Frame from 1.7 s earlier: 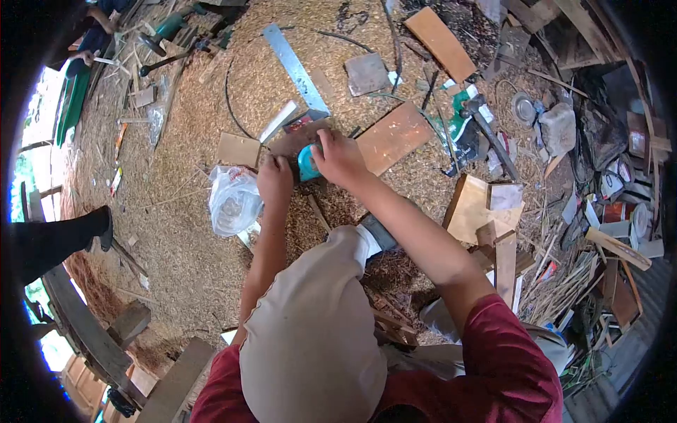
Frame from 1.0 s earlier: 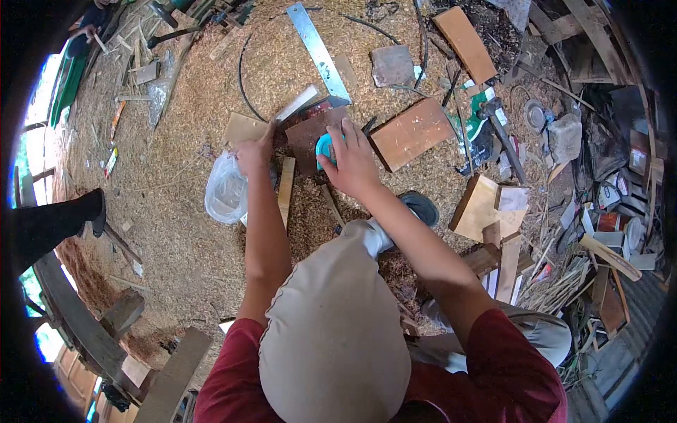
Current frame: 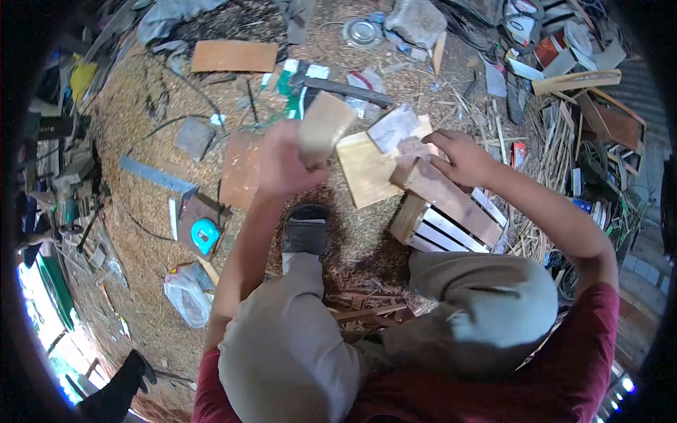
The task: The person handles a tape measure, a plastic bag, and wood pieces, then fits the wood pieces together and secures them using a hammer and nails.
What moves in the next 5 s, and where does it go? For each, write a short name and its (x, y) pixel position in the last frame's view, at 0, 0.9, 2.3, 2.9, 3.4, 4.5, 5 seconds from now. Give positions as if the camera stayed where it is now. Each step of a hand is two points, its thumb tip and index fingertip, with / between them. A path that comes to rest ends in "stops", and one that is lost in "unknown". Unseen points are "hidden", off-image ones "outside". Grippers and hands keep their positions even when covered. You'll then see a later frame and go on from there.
thin tan plywood piece: (324, 127) (429, 141) (457, 132) (433, 133) (461, 129) stops
short pale wood block: (392, 128) (448, 117) (407, 152) (417, 145) (393, 125) (413, 133) (416, 145)
left hand: (319, 165)/(305, 125) (389, 173)/(390, 138) (391, 162)/(403, 134) (391, 176)/(392, 153) (380, 128)/(381, 136) (387, 126)/(386, 133) (391, 142)/(390, 153)
right hand: (432, 160)/(428, 143) (456, 137)/(468, 114) (429, 148)/(421, 139) (450, 159)/(452, 138) (442, 150)/(444, 127) (440, 130)/(435, 121) (431, 145)/(432, 126)

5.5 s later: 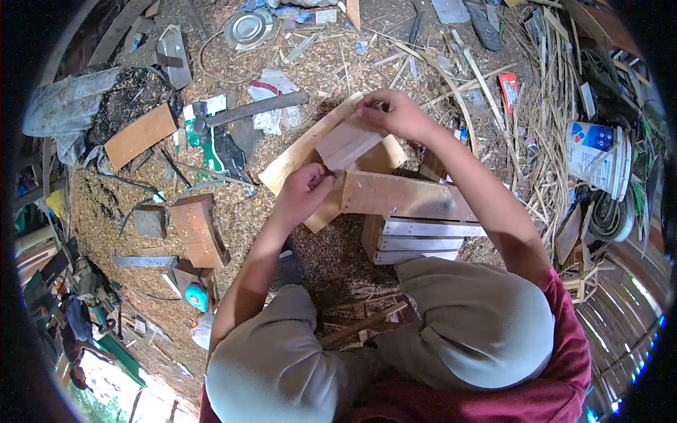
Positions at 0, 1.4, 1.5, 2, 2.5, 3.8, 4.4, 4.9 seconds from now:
thin tan plywood piece: (334, 180) (333, 147) (331, 146) (333, 152) (332, 155) (333, 163) stops
left hand: (330, 179)/(329, 179) (338, 180)/(336, 147) (338, 180)/(335, 149) (337, 189)/(334, 159) (340, 193)/(338, 158) (315, 144)/(302, 127) (322, 160)/(306, 140) (302, 183)/(288, 162)
right hand: (359, 112)/(363, 109) (361, 128)/(354, 98) (361, 130)/(354, 100) (356, 134)/(352, 106) (360, 134)/(355, 104) (359, 142)/(361, 109) (363, 149)/(363, 116) (358, 142)/(361, 119)

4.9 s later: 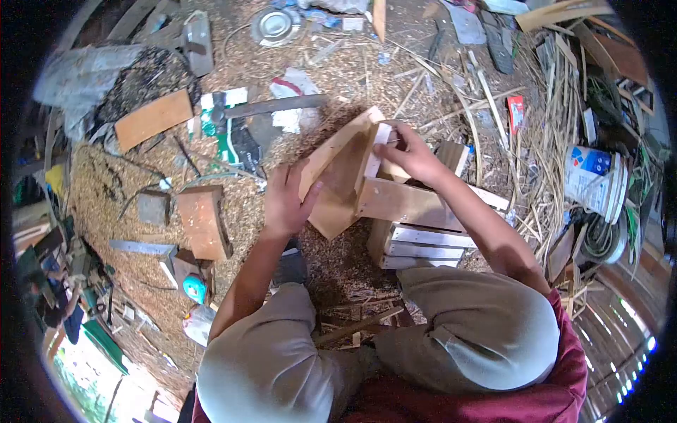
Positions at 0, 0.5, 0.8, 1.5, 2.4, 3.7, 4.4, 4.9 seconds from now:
thin tan plywood piece: (344, 169) (333, 161) (282, 152) (285, 145) stops
short pale wood block: (374, 153) (348, 141) (289, 133) (334, 102) (403, 127) (389, 150) (386, 157) (385, 156)
thick reddish-brown wood block: (204, 222) (204, 222) (204, 222) (199, 212) (362, 180) stops
long wooden plank with nailed end: (419, 206) (419, 206) (419, 206) (419, 206) (419, 206) (434, 219) (429, 215) (430, 212)
left hand: (320, 183)/(308, 161) (323, 190)/(326, 198) (259, 195)/(248, 182) (220, 239)/(180, 234) (345, 187)/(345, 165) (383, 228)/(367, 220) (375, 220)/(359, 215) (373, 213)/(360, 207)
right hand: (377, 149)/(379, 127) (348, 120)/(360, 114) (285, 114)/(299, 101) (346, 78)/(348, 76) (425, 112)/(423, 108) (405, 137)/(398, 115) (401, 144)/(393, 120) (400, 143)/(396, 122)

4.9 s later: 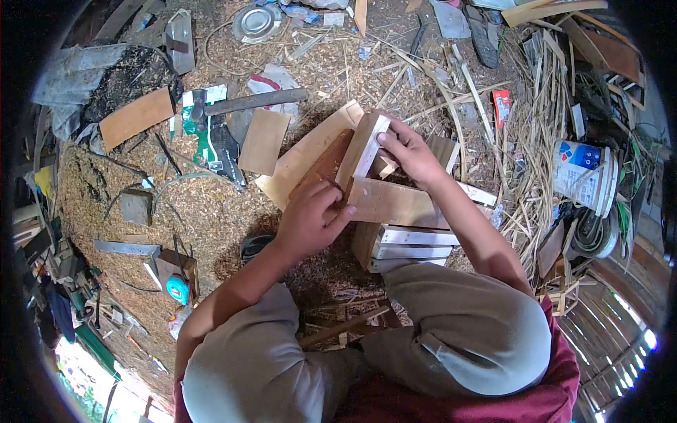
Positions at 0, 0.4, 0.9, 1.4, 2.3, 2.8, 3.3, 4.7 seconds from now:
left hand: (351, 208)/(337, 201) (328, 156)/(334, 136) (384, 136)/(372, 99) (378, 128)/(374, 111) stops
right hand: (378, 135)/(374, 115) (387, 153)/(399, 120) (369, 222)/(376, 171) (373, 220)/(372, 171) (374, 227)/(373, 177) stops

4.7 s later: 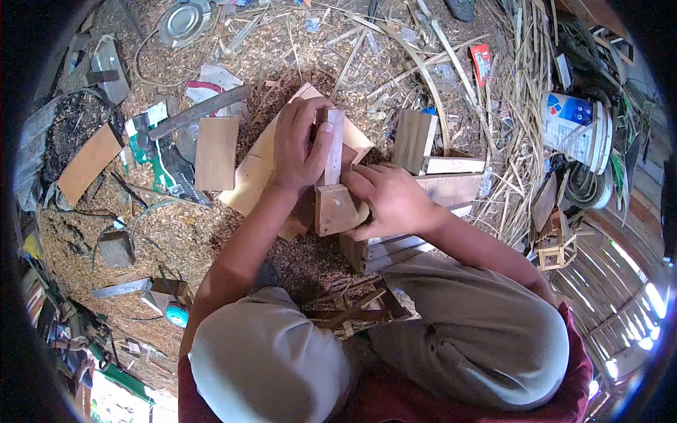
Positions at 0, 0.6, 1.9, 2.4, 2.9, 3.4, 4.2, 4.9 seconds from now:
short pale wood block: (331, 147) (319, 163) stops
claw hammer: (196, 113) (196, 113) (170, 126) (163, 103) (170, 227) (168, 235) stops
grey square block: (116, 249) (116, 249) (116, 249) (116, 249) (116, 249) (116, 249) (127, 294) (181, 331)
left hand: (330, 124)/(326, 104) (259, 144)/(269, 130) (131, 252)/(120, 242) (131, 291)/(117, 282) (140, 332)/(144, 319) (129, 275)/(103, 283) (139, 302)/(105, 312) (195, 337)/(164, 348)
right hand: (355, 232)/(346, 178) (365, 229)/(364, 164) (201, 119)/(197, 109) (212, 136)/(235, 98) (205, 260)/(212, 230) (140, 237)/(136, 225) (215, 205)/(193, 132) (181, 304)/(157, 295)

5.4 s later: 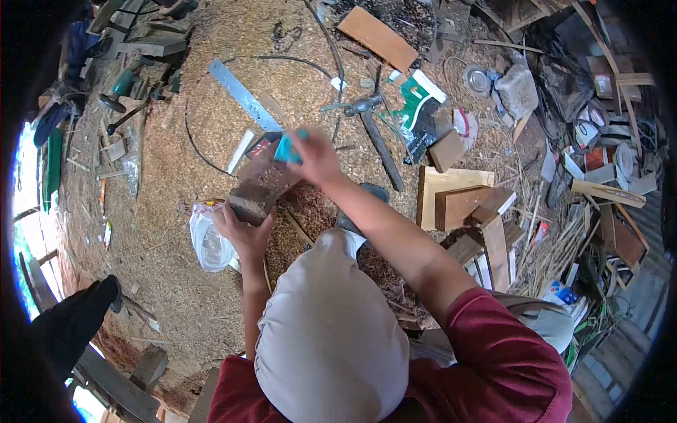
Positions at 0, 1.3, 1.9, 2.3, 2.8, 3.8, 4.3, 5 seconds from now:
teal tape measure: (289, 148) (325, 110) stops
grey square block: (252, 202) (362, 121) hidden (585, 411) (536, 329) (505, 303) (505, 299) (502, 305)
dark brown slotted wood block: (269, 172) (548, 212) (595, 399) (584, 385) (525, 329) (492, 305) (500, 312) (489, 306)
left hand: (273, 213)/(231, 199) (387, 153)/(338, 98) unknown
right hand: (291, 164)/(287, 133) (578, 233)/(557, 223) unknown

